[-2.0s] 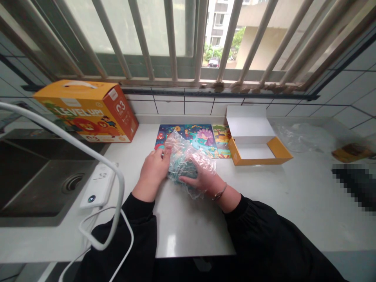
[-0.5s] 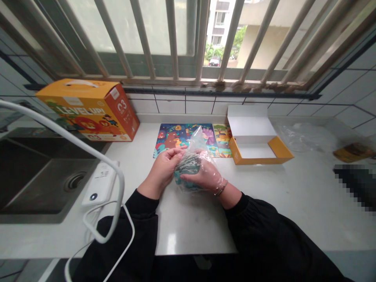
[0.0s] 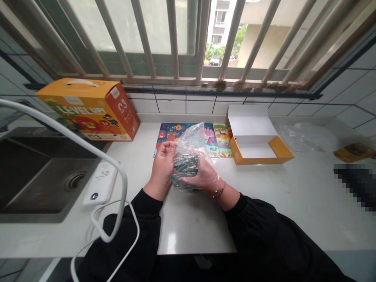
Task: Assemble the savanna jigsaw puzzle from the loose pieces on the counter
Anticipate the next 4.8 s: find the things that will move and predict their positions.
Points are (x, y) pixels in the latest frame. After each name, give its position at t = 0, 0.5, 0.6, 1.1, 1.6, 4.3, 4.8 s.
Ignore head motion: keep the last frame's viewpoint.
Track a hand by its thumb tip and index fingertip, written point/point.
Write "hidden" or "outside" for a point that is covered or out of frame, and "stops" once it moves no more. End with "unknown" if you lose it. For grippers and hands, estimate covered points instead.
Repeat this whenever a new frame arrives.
clear plastic bag: (192, 150) (186, 150) (181, 147) (146, 138) (157, 137) stops
stack of teal-backed puzzle pieces: (186, 170) (185, 175) (186, 175) (193, 174) (195, 167) hidden hidden
left hand: (175, 143)/(173, 147) (165, 142)/(164, 146) (161, 141)/(160, 145) (129, 144)/(126, 144) (159, 143)/(153, 134) unknown
right hand: (178, 181)/(186, 153) (179, 188)/(180, 158) (179, 188)/(180, 159) (188, 187)/(184, 160) (189, 168)/(194, 150) unknown

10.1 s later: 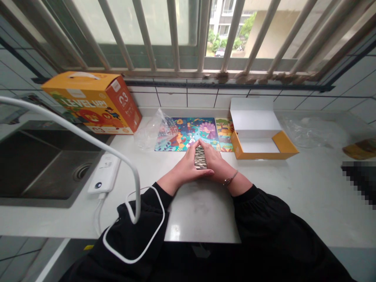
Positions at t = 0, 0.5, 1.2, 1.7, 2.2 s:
left hand: (212, 175)/(201, 141) (210, 173)/(203, 145) (207, 174)/(200, 142) (208, 173)/(203, 146) (206, 171)/(204, 147)

